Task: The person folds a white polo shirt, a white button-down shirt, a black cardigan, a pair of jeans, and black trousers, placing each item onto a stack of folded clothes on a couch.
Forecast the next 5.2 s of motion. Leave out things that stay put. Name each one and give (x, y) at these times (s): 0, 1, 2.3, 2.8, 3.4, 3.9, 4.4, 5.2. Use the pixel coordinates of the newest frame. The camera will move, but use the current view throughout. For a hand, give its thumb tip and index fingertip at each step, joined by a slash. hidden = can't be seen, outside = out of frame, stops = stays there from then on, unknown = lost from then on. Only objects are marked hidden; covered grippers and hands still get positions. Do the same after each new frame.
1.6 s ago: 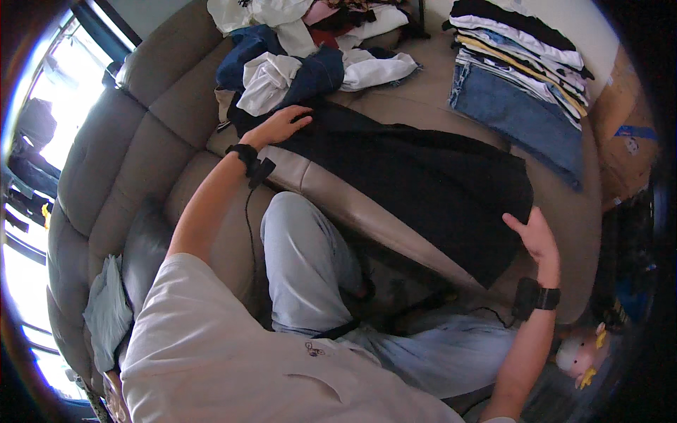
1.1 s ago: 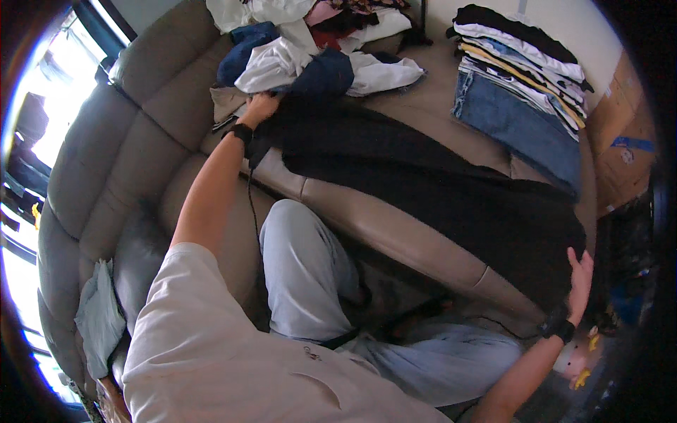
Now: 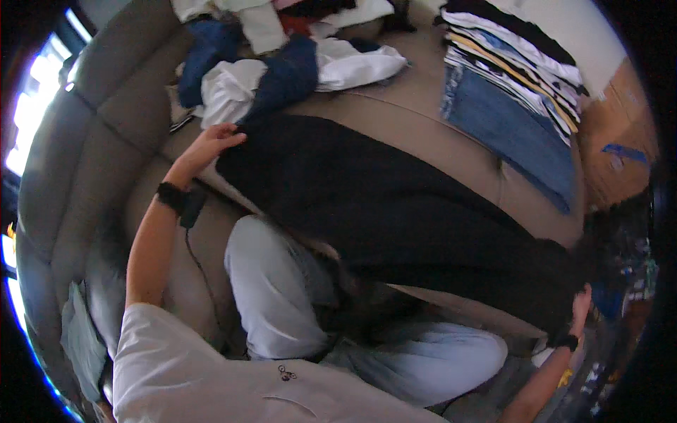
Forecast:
black trousers: (397, 217) (408, 187) (366, 265) (353, 323) (360, 367) (347, 359) (341, 296) (326, 250)
left hand: (243, 139)/(240, 132) (210, 63)/(203, 64) (169, 236)/(186, 224) (171, 259)/(186, 238) outside outside (295, 272)/(310, 258) (250, 125)/(257, 104)
right hand: (583, 289)/(585, 277) (627, 265)/(630, 260) (548, 402)/(565, 381) outside/(562, 413) (535, 410)/(533, 405) (508, 398)/(513, 387) (555, 371)/(560, 363) (581, 277)/(581, 258)

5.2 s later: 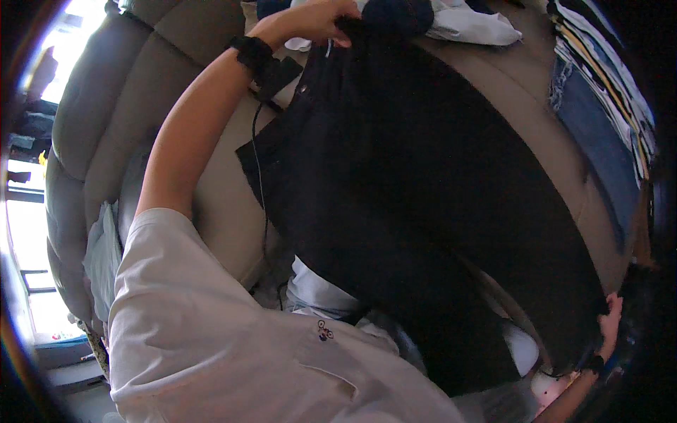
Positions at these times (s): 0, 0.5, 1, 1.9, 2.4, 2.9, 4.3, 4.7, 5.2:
black trousers: (428, 206) (428, 163) (248, 250) (420, 271) (411, 266) (371, 266) (367, 274) (439, 239) (464, 209)
left hand: (344, 44)/(356, 25) outside (282, 47)/(289, 34) (269, 83)/(279, 73) (263, 39)/(269, 29) (160, 57)/(161, 53) (180, 104)/(183, 98) (197, 61)/(200, 63) (234, 70)/(237, 64)

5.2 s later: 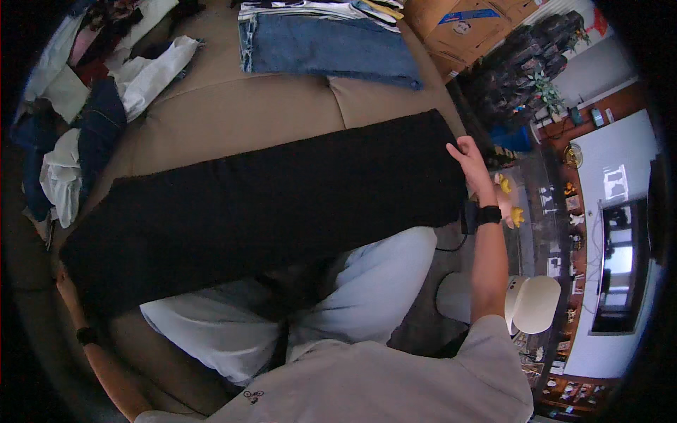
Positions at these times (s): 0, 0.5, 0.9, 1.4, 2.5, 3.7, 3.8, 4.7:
black trousers: (270, 206) (284, 194) (279, 204) (282, 212) (241, 153) (253, 187) (262, 184) (246, 174)
left hand: (61, 269)/(60, 261) (64, 276)/(62, 272) (67, 277)/(60, 265) (63, 281)/(54, 269) (42, 229)/(44, 239) (60, 222)/(56, 222) (65, 218)/(68, 215) (65, 190)/(68, 197)
right hand: (447, 146)/(454, 142) (469, 173)/(470, 175) (474, 187)/(466, 191) (483, 191)/(473, 187) (481, 131)/(478, 123) (487, 164)/(491, 165) (481, 166)/(485, 165) (459, 114)/(464, 113)

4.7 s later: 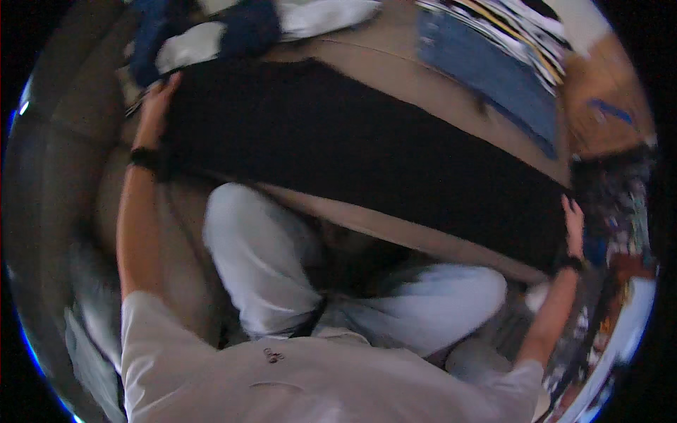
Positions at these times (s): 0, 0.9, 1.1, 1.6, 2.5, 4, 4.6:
black trousers: (365, 148) (355, 141) (355, 146) (411, 173) (406, 173) (380, 152) (440, 179)
left hand: (178, 72)/(176, 80) (173, 128)/(171, 113) (133, 78)/(130, 67) outside (250, 147)/(250, 105) (459, 181)/(438, 124) (509, 186)/(493, 145)
right hand: (563, 197)/(567, 198) (561, 219)/(566, 215) (557, 216)/(566, 214) (558, 190)/(540, 150) (470, 173)/(480, 165) (578, 226)/(579, 237) unknown

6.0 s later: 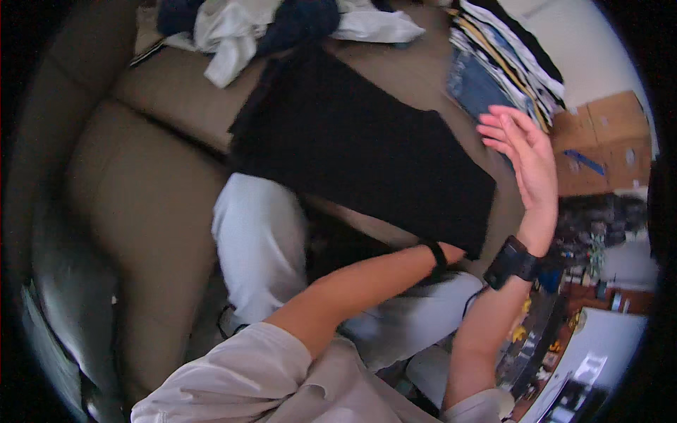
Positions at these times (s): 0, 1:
black trousers: (365, 153) (393, 163)
left hand: (466, 235)/(475, 216) (429, 273)/(430, 258)
right hand: (503, 115)/(490, 115) (495, 202)/(493, 210)

